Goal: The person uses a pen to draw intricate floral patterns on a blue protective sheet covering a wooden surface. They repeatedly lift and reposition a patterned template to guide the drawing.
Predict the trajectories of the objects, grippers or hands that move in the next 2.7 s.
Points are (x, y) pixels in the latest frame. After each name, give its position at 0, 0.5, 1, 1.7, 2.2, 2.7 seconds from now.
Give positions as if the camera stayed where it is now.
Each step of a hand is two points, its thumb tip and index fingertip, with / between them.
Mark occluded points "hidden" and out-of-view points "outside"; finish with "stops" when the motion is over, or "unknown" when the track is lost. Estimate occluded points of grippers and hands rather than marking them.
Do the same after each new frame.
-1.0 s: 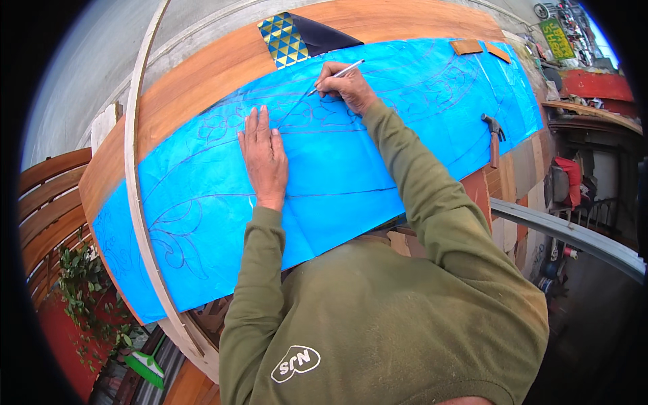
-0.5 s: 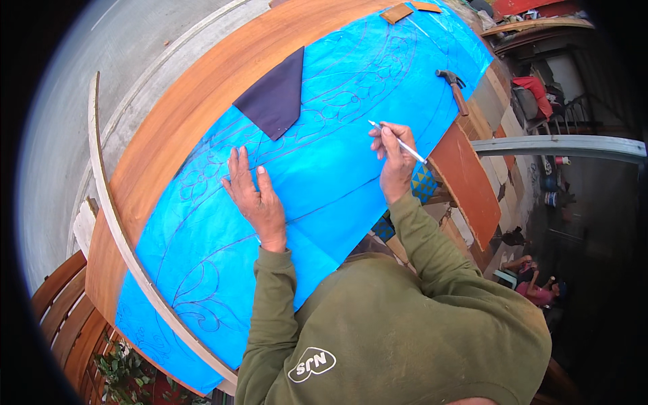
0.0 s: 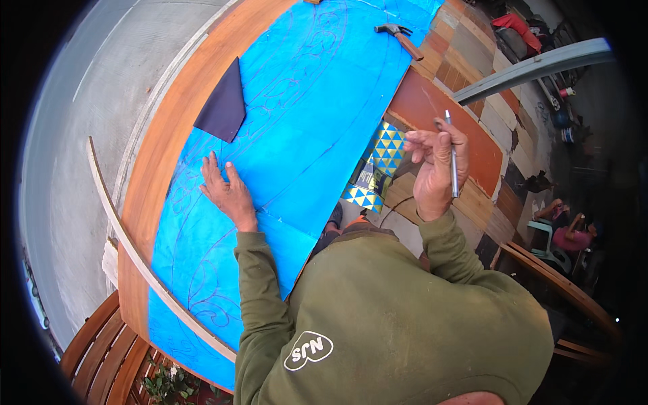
white and silver pen: (452, 154) hidden hidden (455, 258) hidden hidden
right hand: (451, 138)/(434, 121) outside outside (452, 255)/(446, 236) (439, 281)/(430, 266) (436, 271)/(428, 261)

